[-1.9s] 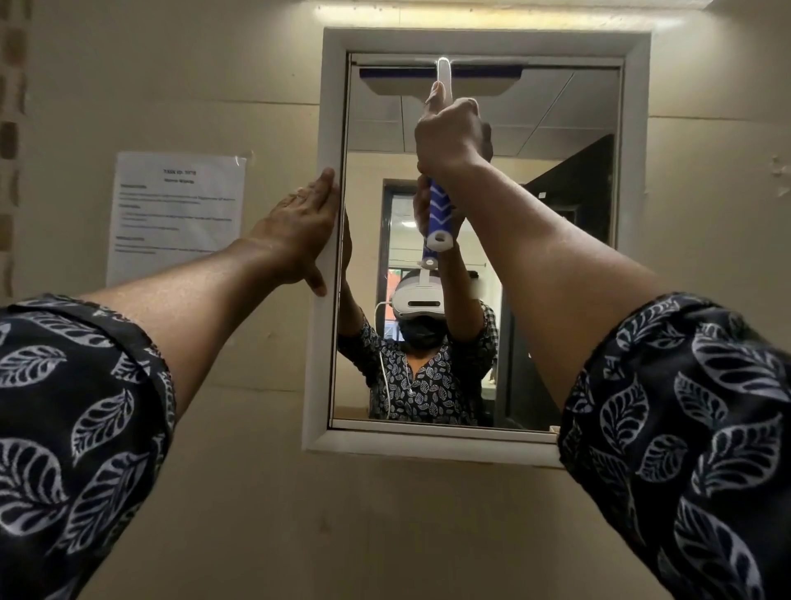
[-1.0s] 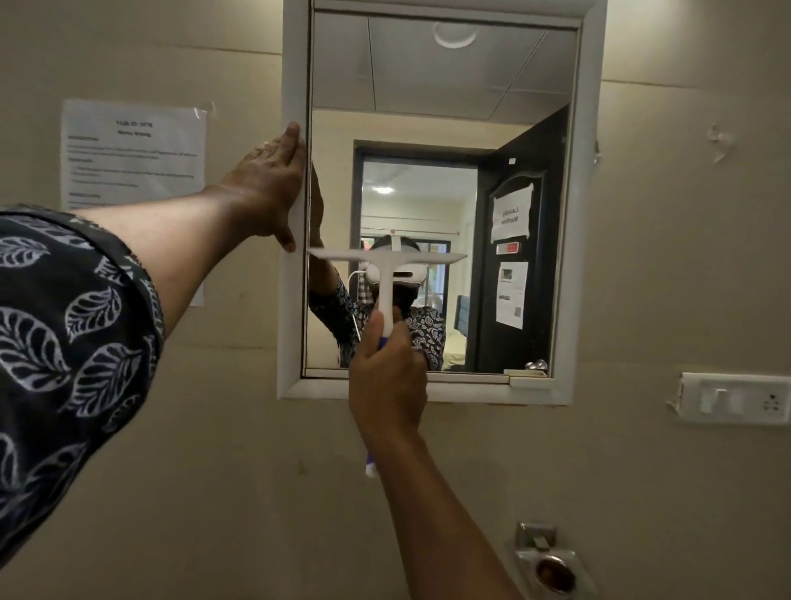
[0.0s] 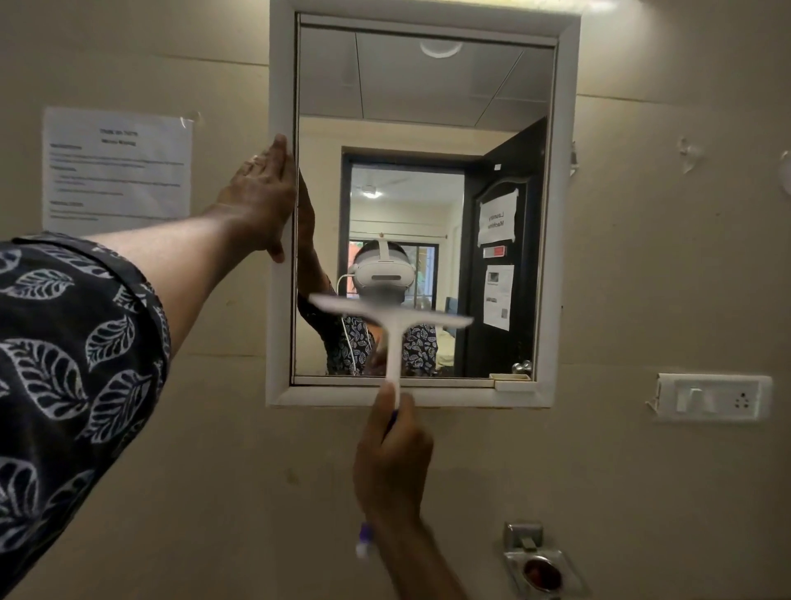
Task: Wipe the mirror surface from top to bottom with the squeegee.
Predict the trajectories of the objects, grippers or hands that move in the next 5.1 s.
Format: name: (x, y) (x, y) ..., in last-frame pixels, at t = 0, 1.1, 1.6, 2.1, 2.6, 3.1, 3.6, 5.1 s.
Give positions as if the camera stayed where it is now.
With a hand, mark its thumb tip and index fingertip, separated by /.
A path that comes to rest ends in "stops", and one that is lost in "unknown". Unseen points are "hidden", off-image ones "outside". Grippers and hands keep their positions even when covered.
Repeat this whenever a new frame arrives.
white and blue squeegee: (393, 371) (383, 67) (376, 180) (370, 410) (366, 437) (395, 127) (380, 64) (365, 436)
right hand: (386, 370)/(369, 387) (375, 50)/(377, 89) (366, 185)/(360, 217) (354, 424)/(347, 440) (349, 442)/(346, 482) (392, 120)/(377, 164) (373, 47)/(368, 87) (338, 453)/(347, 469)

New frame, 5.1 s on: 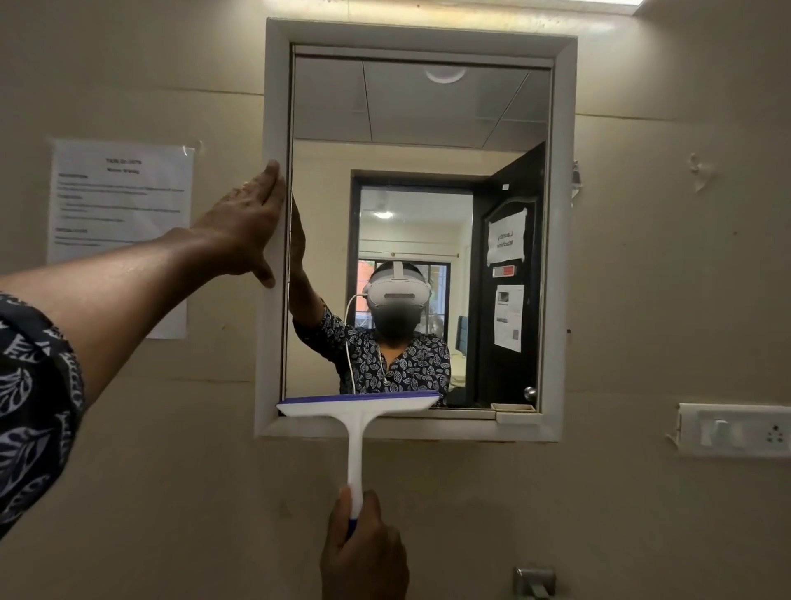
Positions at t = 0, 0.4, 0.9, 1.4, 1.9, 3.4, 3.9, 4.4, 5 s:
white and blue squeegee: (355, 473) (353, 478) (403, 140) (407, 95) (405, 188) (441, 146) (443, 97) (441, 245) (445, 439)
right hand: (324, 491)/(334, 509) (328, 486)/(325, 517) (401, 128)/(388, 171) (401, 82)/(402, 118) (397, 187)/(392, 228) (439, 140)/(421, 184) (443, 84)/(438, 127) (432, 241)/(420, 278) (435, 446)/(427, 481)

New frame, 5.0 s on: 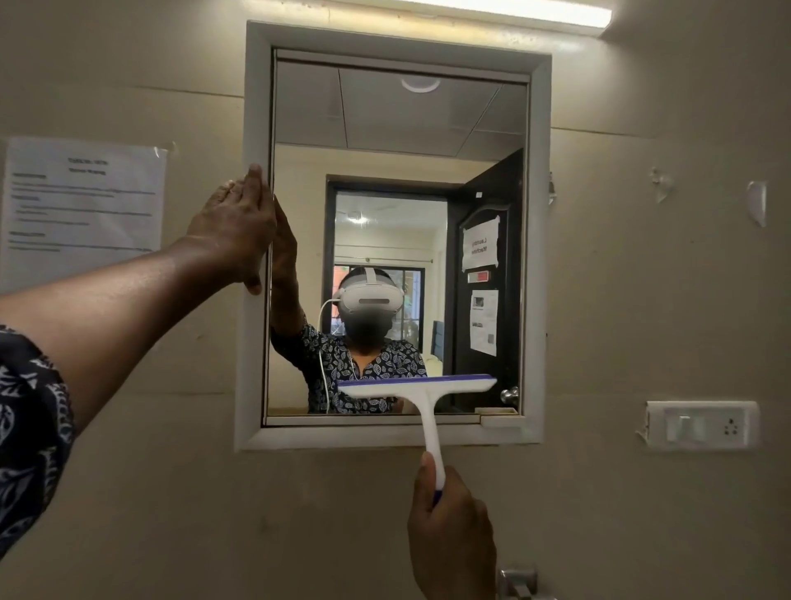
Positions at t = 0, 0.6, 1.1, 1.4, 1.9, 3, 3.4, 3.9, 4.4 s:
white and blue squeegee: (433, 445) (435, 458) (387, 113) (341, 87) (352, 96) (355, 240) (345, 379) (355, 382) (365, 386)
right hand: (423, 453)/(416, 488) (423, 446)/(422, 493) (380, 81)/(375, 147) (337, 59)/(335, 116) (349, 72)/(344, 125) (344, 226)/(337, 268) (334, 378)/(337, 391) unknown

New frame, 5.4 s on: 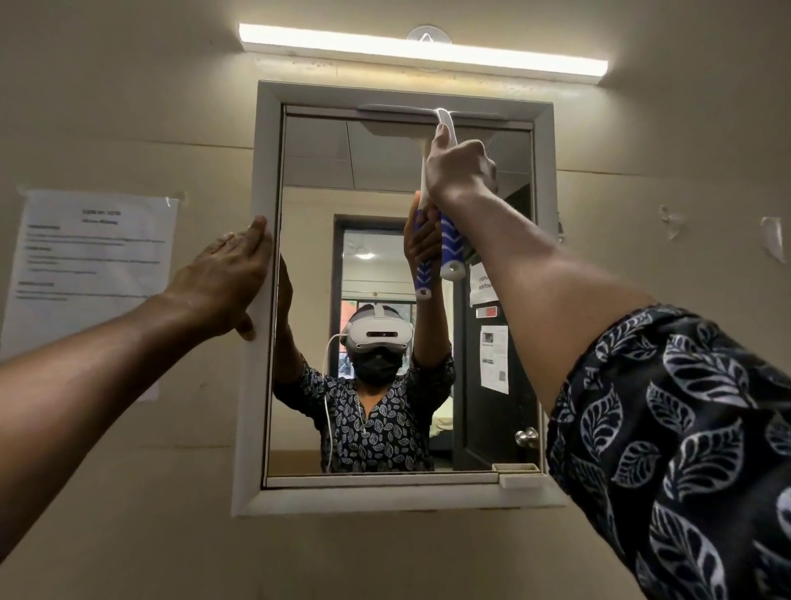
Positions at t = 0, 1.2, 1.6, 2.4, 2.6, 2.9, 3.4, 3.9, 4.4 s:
white and blue squeegee: (446, 142) (443, 156) (449, 153) (439, 560) (440, 547) (456, 295) (478, 155) (492, 233) (492, 510)
right hand: (442, 124)/(442, 167) (444, 143)/(436, 183) (445, 131)/(446, 176) (425, 575)/outside (429, 563)/(416, 587) (455, 282)/(441, 325) (478, 136)/(474, 181) (486, 229)/(471, 277) (482, 523)/(475, 575)

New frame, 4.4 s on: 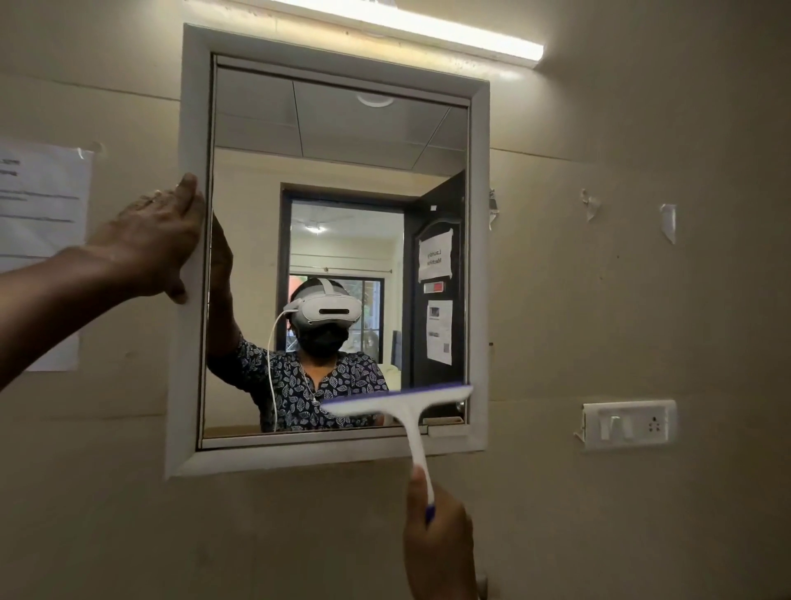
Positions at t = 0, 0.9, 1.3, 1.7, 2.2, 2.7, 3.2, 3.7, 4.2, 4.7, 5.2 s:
white and blue squeegee: (418, 455) (364, 142) (344, 118) (346, 189) (331, 383) (321, 473) (328, 323) (286, 107) (291, 124) (288, 253) (284, 421)
left hand: (183, 307)/(194, 181) (172, 287)/(199, 182) (173, 289)/(199, 181) (179, 297)/(198, 183) (180, 300)/(196, 181) (179, 302)/(196, 183) (176, 298)/(198, 181) (175, 285)/(200, 181) (176, 286)/(200, 180) (186, 298)/(165, 170) (184, 296)/(188, 181)
right hand: (408, 466)/(400, 510) (365, 132)/(348, 182) (338, 104)/(337, 152) (337, 185)/(332, 230) (320, 388)/(312, 422) (306, 467)/(300, 519) (314, 302)/(300, 353) (279, 93)/(273, 133) (282, 114)/(279, 148) (270, 255)/(276, 279) (264, 432)/(269, 430)

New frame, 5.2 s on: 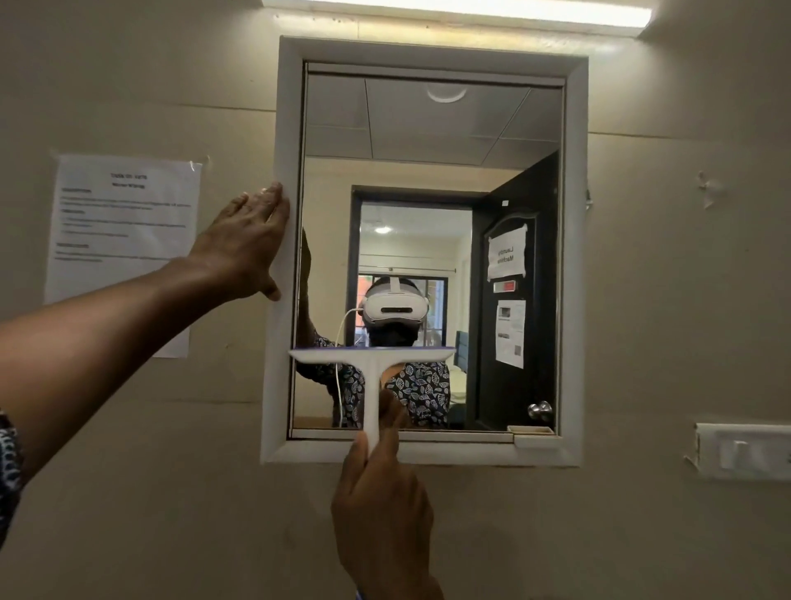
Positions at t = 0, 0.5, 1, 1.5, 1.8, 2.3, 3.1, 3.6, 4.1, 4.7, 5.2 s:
white and blue squeegee: (371, 418) (367, 495) (458, 122) (460, 115) (455, 215) (436, 426) (442, 476) (506, 112) (513, 106) (515, 269) (510, 467)
right hand: (352, 428)/(356, 426) (345, 490)/(351, 508) (457, 105)/(447, 154) (459, 105)/(450, 142) (450, 199)/(434, 241) (425, 433)/(414, 453) (434, 453)/(421, 480) (512, 92)/(498, 114) (512, 93)/(505, 115) (507, 255)/(485, 305) (502, 463)/(494, 509)

